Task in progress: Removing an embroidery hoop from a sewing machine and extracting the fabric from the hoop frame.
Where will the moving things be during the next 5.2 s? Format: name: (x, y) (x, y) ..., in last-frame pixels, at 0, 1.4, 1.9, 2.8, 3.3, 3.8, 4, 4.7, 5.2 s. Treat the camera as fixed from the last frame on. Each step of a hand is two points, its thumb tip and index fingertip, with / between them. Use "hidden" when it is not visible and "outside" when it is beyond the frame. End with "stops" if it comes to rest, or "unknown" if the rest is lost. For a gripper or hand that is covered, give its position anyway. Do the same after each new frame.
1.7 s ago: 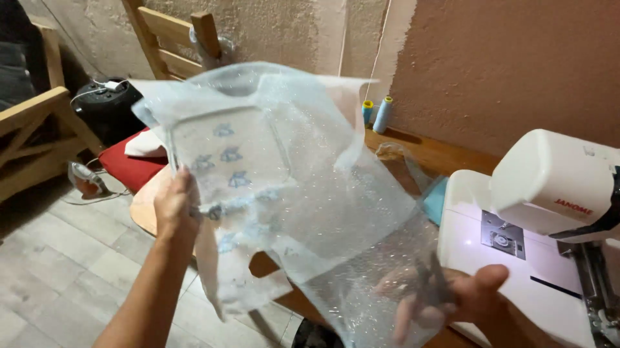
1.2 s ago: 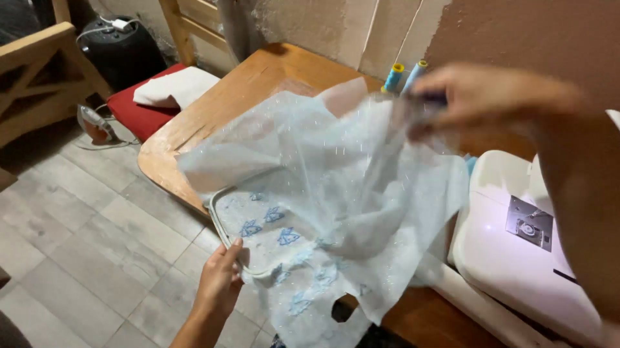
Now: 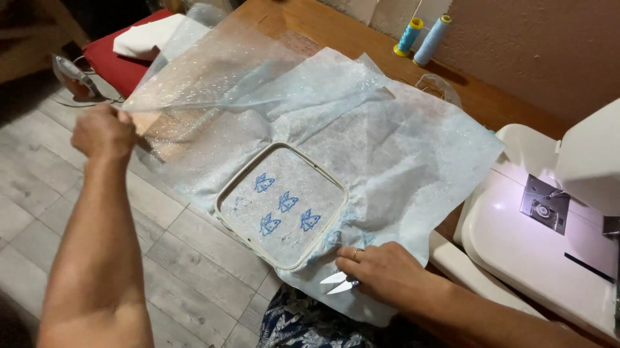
embroidered glitter tulle with white backing: (320, 164) (327, 158) (321, 156) (330, 148) (321, 156) (326, 173) (332, 175) (333, 182) (334, 184)
inner embroidery hoop frame: (282, 206) (299, 186) (315, 168) (392, 112) stops
outer embroidery hoop frame with screw: (281, 208) (294, 200) (275, 210) (295, 203) (214, 123) (227, 97) stops
blue-handled thread snips: (343, 281) (327, 263) (381, 195) (320, 253) (354, 290) (376, 312) (395, 325) (343, 345) (338, 342)
left hand: (122, 114)/(125, 121) (240, 212)/(243, 208) (250, 208)/(236, 217) (309, 272)/(312, 240) (262, 275)/(258, 253) unknown
right hand: (357, 273)/(340, 265) (309, 272)/(314, 253) (361, 196)/(359, 201) (319, 277)/(331, 227) (349, 266)/(352, 259) (377, 309)/(369, 294) (377, 329)/(369, 316) (339, 332)/(322, 345) (334, 330)/(321, 342)

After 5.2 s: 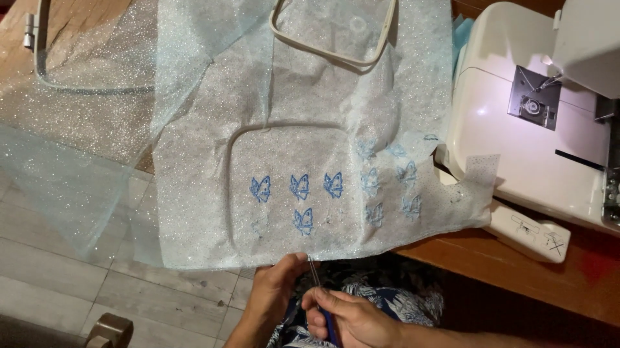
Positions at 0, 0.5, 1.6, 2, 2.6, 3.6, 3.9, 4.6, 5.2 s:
embroidered glitter tulle with white backing: (281, 130) (283, 129) (283, 127) (284, 128) (287, 127) (281, 133) (279, 134) (270, 137) (234, 141)
blue-handled thread snips: (323, 302) (320, 298) (318, 276) (320, 274) (325, 269) (325, 266) (323, 266) (319, 256) (313, 244)
left hand: (303, 256)/(311, 265) (311, 252)/(315, 266) (307, 252)/(305, 275) (310, 254)/(307, 277) (310, 247)/(315, 266) (300, 253)/(307, 263) (299, 253)/(305, 265) (290, 257)/(299, 264) (261, 264)/(276, 272)
right hand: (316, 291)/(305, 306) (313, 278)/(304, 296) (314, 261)/(301, 279) (317, 259)/(307, 279) (325, 251)/(312, 269) (322, 249)/(311, 268) (320, 249)/(310, 267) (316, 245)/(307, 266) (302, 236)/(305, 259)

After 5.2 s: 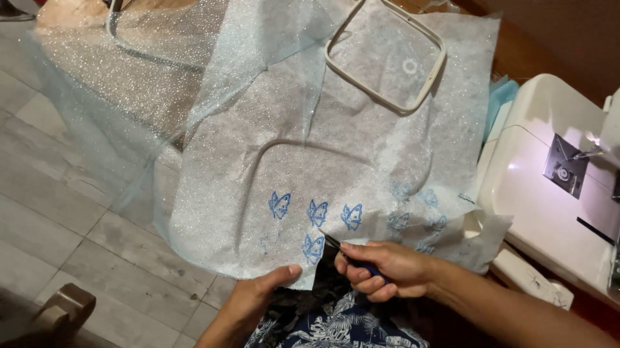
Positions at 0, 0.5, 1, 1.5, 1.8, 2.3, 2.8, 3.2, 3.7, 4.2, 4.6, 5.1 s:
embroidered glitter tulle with white backing: (310, 143) (298, 141) (293, 137) (290, 138) (290, 138) (289, 138) (287, 138) (283, 140) (281, 141) (282, 141) (283, 140) (290, 143)
blue-handled thread snips: (353, 257) (330, 236) (324, 230) (321, 233) (319, 233) (318, 232) (315, 233) (311, 237) (308, 236) (309, 238) (308, 239) (327, 270)
left hand: (300, 267)/(304, 277) (292, 258)/(293, 260) (301, 261)/(296, 269) (299, 263)/(295, 269) (297, 262)/(294, 268) (293, 265)/(296, 267) (289, 265)/(295, 256) (283, 264)/(290, 254) (285, 265)/(288, 241) (291, 254)/(289, 257) (283, 262)/(290, 256) (288, 270)/(290, 272)
right hand: (342, 247)/(342, 270) (324, 235)/(338, 270) (317, 228)/(341, 259) (315, 231)/(340, 259) (312, 233)/(337, 261) (311, 231)/(336, 259) (308, 232)/(337, 258) (304, 234)/(334, 256) (304, 235)/(331, 253) (307, 237)/(330, 252) (305, 237)/(330, 253) (324, 253)/(314, 286)

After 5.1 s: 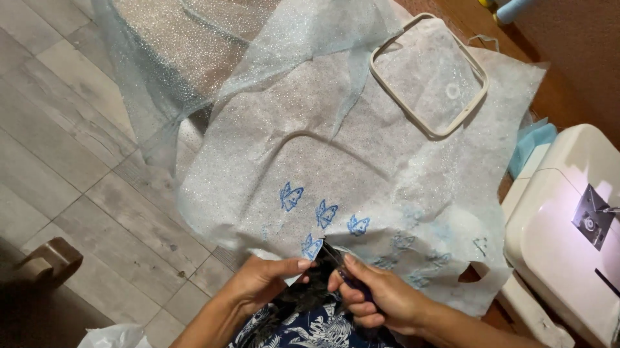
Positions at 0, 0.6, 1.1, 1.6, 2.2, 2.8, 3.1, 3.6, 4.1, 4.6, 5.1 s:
embroidered glitter tulle with white backing: (331, 140) (329, 143) (330, 144) (330, 144) (331, 141) (332, 148) (333, 149) (331, 150) (325, 152) (320, 154) (320, 154)
blue-handled thread snips: (347, 273) (323, 270) (322, 271) (319, 271) (353, 279) (322, 239) (316, 239) (314, 239) (305, 246) (300, 251) (294, 256)
left hand: (308, 266)/(307, 268) (306, 269)/(303, 273) (307, 270)/(305, 276) (307, 270)/(304, 274) (300, 266)/(290, 279) (305, 267)/(308, 259) (306, 269)/(307, 258) (303, 270)/(297, 279) (290, 273)/(291, 270) (286, 277)/(283, 274) (279, 271)/(285, 271)
right hand: (346, 256)/(331, 286) (325, 252)/(304, 280) (324, 251)/(307, 281) (322, 252)/(306, 281) (360, 275)/(353, 310) (315, 232)/(350, 251) (311, 233)/(341, 250) (310, 234)/(338, 248) (304, 241)/(333, 248) (298, 247)/(327, 253) (288, 249)/(316, 256)

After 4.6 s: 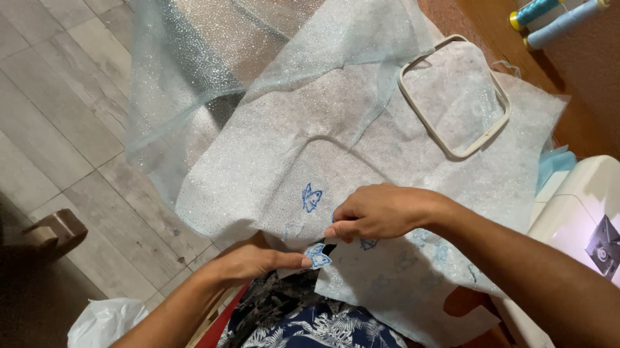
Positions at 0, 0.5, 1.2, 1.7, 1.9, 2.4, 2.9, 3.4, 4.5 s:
blue-handled thread snips: (325, 240) (318, 247) (309, 252) (300, 259) (299, 262) (315, 273) (360, 293) (357, 286) (358, 284)
blue embroidered butterfly cutout: hidden hidden hidden hidden hidden hidden (340, 251) (338, 251) (340, 237)
left hand: (310, 263)/(302, 262) (304, 256)/(302, 260) (285, 265)/(280, 263) (280, 260)/(276, 253) (282, 262)/(287, 249) (287, 277)/(316, 247) (334, 256)/(331, 263) (330, 256)/(324, 258) (335, 240)/(331, 248)
right hand: (326, 235)/(350, 245) (317, 235)/(339, 246) (315, 238)/(335, 248) (309, 245)/(329, 251) (308, 245)/(330, 252) (325, 255)/(357, 262) (353, 297)/(360, 318) (343, 280)/(346, 303) (344, 274)/(335, 292)

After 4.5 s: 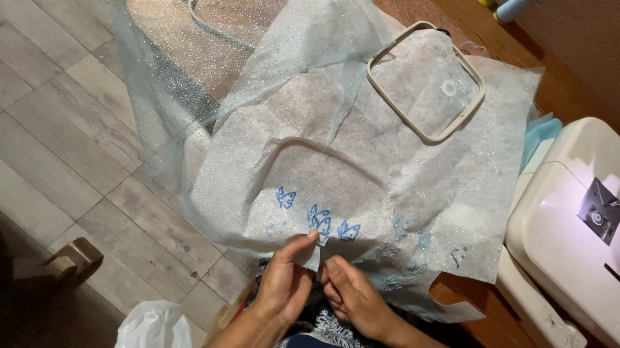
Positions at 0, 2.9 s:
embroidered glitter tulle with white backing: (331, 150) outside
blue-handled thread snips: (325, 271) outside
blue embroidered butterfly cutout: (321, 230) outside
left hand: (317, 234)/(313, 242) outside
right hand: (329, 266)/(324, 285) (574, 343)/(594, 346)

